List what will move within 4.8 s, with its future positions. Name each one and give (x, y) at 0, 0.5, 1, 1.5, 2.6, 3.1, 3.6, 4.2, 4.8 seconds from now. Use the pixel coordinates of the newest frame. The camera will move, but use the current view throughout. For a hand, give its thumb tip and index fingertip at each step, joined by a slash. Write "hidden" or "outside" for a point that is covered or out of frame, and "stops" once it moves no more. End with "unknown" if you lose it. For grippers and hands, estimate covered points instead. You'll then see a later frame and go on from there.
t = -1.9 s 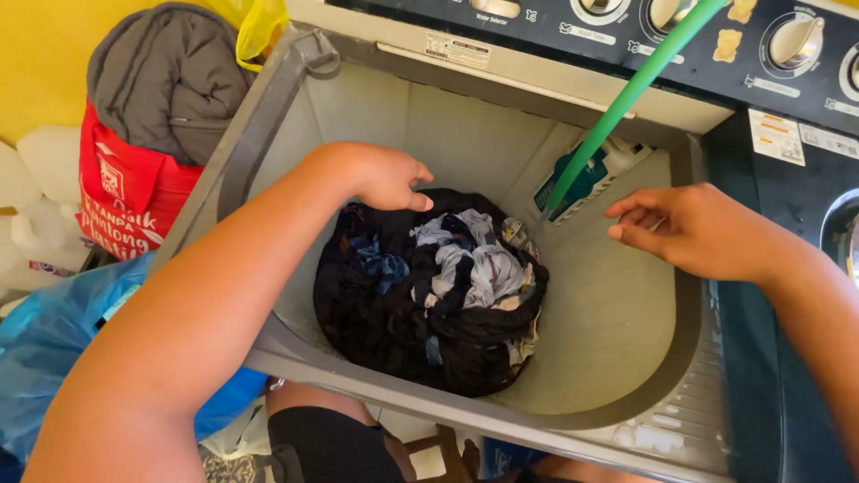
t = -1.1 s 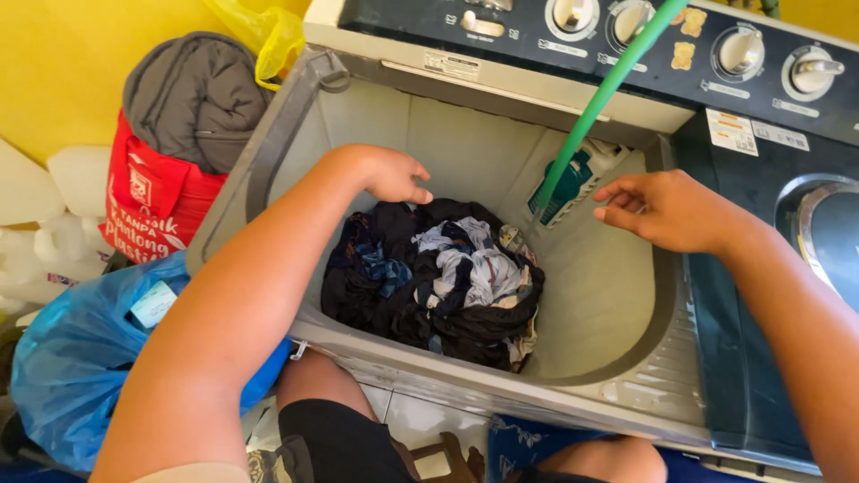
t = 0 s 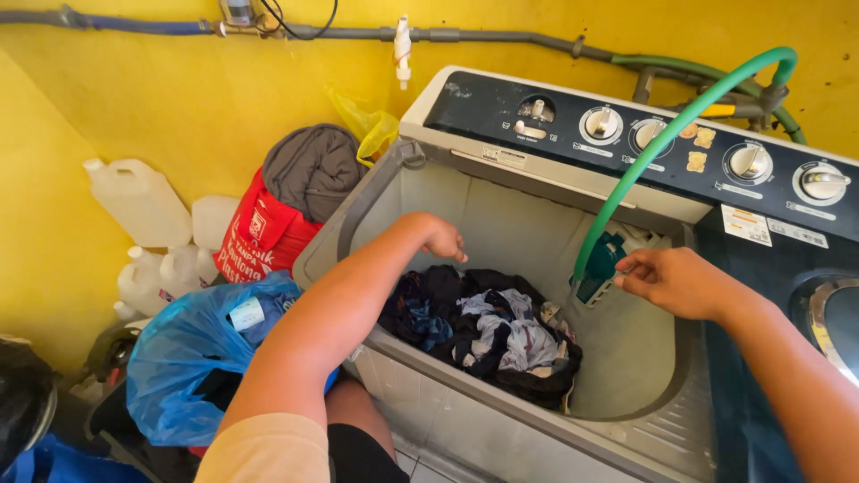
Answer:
right hand: (618, 282)/(619, 277) (616, 283)/(618, 277) (619, 285)/(620, 272) (617, 286)/(617, 275) (614, 295)/(612, 285) (614, 298)/(612, 285) stops

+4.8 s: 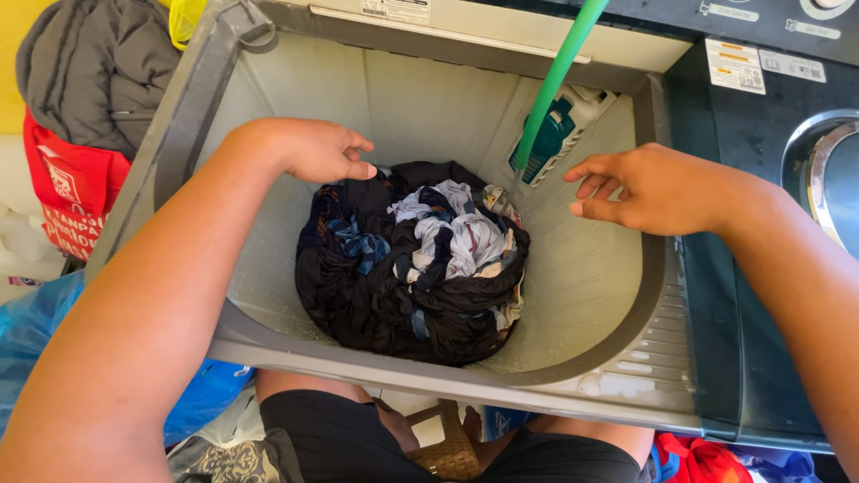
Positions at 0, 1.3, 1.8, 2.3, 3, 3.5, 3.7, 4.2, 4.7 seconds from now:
left hand: (374, 172)/(370, 146) (371, 170)/(367, 144) (370, 168)/(367, 140) (371, 166)/(367, 139) (387, 136)/(388, 124) (383, 132)/(384, 121) (384, 130)/(385, 119) (387, 136)/(389, 122) (388, 142)/(392, 126)
right hand: (575, 211)/(566, 181) (573, 206)/(565, 178) (576, 203)/(567, 173) (577, 203)/(569, 173) (580, 180)/(575, 155) (587, 179)/(579, 159) (586, 179)/(582, 156) (587, 181)/(583, 158) (583, 175)/(578, 152)

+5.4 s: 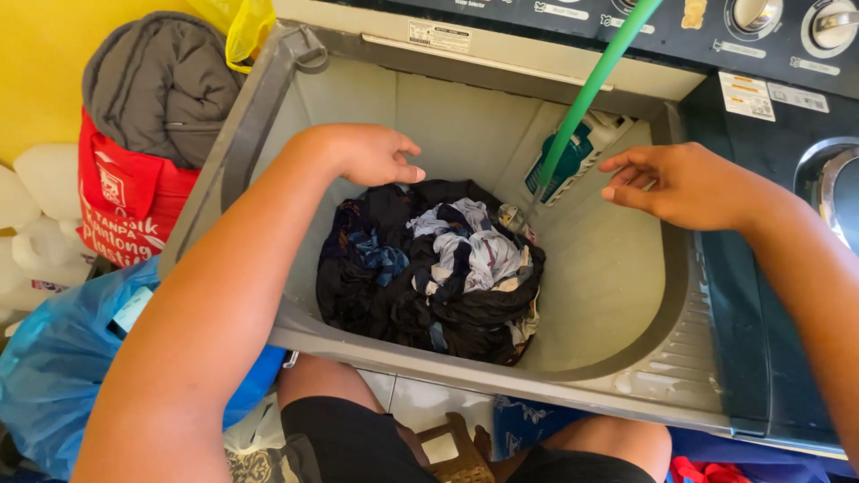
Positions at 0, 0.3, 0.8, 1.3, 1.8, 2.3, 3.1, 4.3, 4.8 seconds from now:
left hand: (422, 176)/(417, 149) (417, 173)/(412, 146) (419, 176)/(412, 149) (417, 173)/(405, 147) (427, 197)/(413, 169) (436, 199)/(428, 170) (429, 186)/(421, 163) (438, 206)/(431, 178) (434, 196)/(428, 173)

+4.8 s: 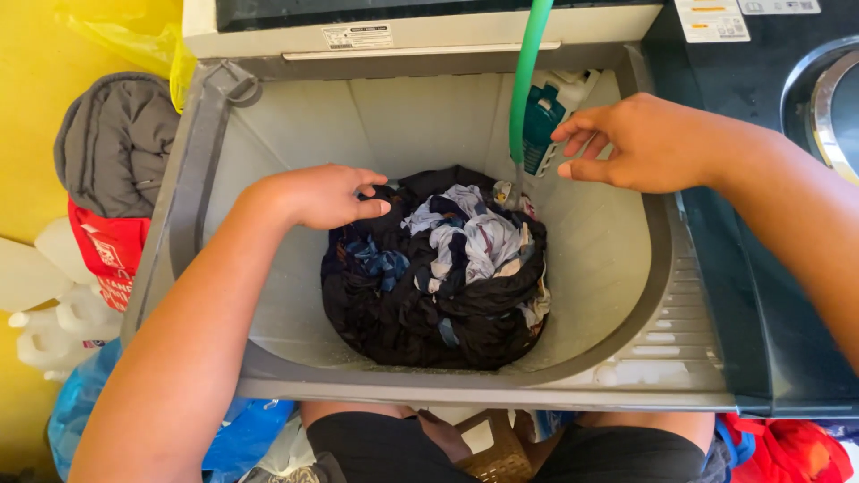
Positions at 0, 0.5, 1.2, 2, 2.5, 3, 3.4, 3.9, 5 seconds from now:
green water hose: (532, 43) (532, 43) (532, 43) (532, 43) (532, 43) (532, 43) (532, 43) (532, 43) outside
left hand: (386, 206)/(384, 181) (391, 210)/(386, 182) (382, 205)/(374, 179) (385, 206)/(379, 175) (383, 204)/(376, 176) (381, 205)/(375, 174) (396, 196)/(391, 163) (391, 193)/(387, 166) (374, 135)/(381, 102)
right hand: (566, 174)/(557, 142) (564, 172)/(558, 139) (569, 166)/(564, 146) (562, 172)/(553, 143) (562, 172)/(555, 145) (562, 173)/(552, 142) (561, 169)/(553, 141) (555, 151)/(549, 114) (480, 60)/(504, 108)

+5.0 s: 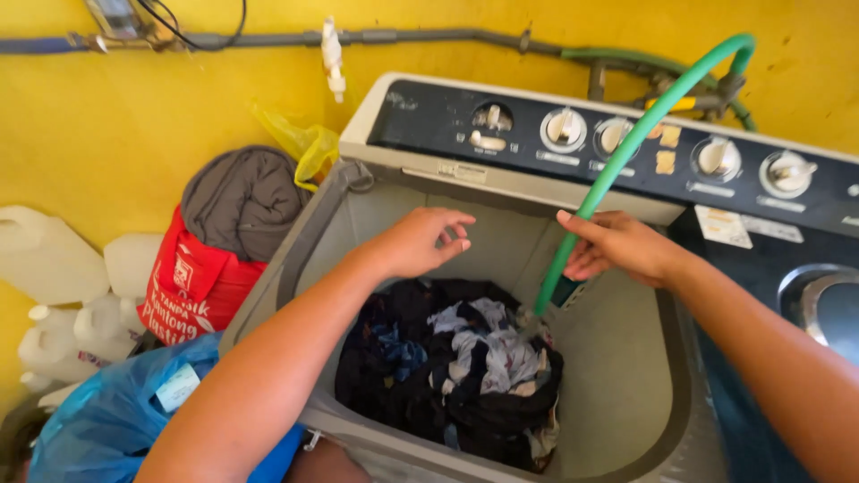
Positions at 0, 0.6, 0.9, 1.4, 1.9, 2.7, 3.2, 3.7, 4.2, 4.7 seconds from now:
green water hose: (620, 157) (604, 197) (608, 245) (560, 272) (518, 271) (523, 274) (530, 271) (526, 275) (541, 270) (539, 273)
left hand: (463, 245)/(472, 222) (472, 248)/(480, 233) (513, 286)/(518, 264) (536, 284)/(536, 273) (531, 274)/(522, 281) (529, 276)/(526, 270) stops
right hand: (559, 216)/(566, 251) (578, 251)/(561, 275) (565, 278)/(568, 298) (558, 261)/(545, 282) (548, 247)/(534, 263) (551, 249)/(539, 260) (552, 252)/(556, 276) (553, 249)/(544, 259) (564, 258)/(569, 282) (559, 263)/(562, 285)

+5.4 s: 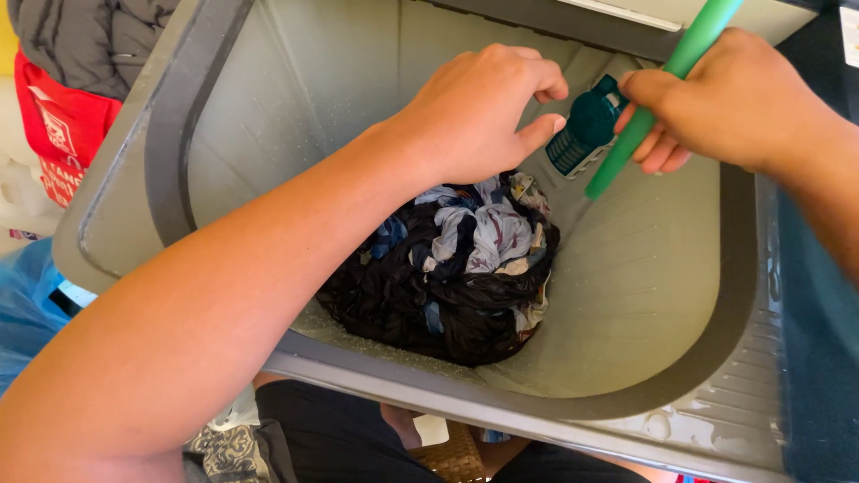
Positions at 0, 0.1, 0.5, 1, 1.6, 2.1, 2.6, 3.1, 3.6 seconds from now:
green water hose: (679, 64) (680, 61) (680, 60) (690, 59) (700, 47) (716, 46) (688, 38) (680, 53) (681, 53)
left hand: (558, 122)/(557, 101) (557, 121)/(558, 101) (558, 124)/(557, 106) (557, 124)/(553, 111) (559, 123)/(555, 110) (556, 126)/(555, 115) (562, 96)/(555, 85) (558, 104)/(548, 100) (556, 102)/(546, 104)
right hand: (633, 86)/(626, 143) (628, 85)/(622, 136) (620, 73)/(630, 128) (628, 73)/(640, 107) (639, 63)/(647, 90) (661, 60)/(692, 115) (616, 29)/(604, 88) (610, 58)/(613, 108) (608, 66)/(605, 127)

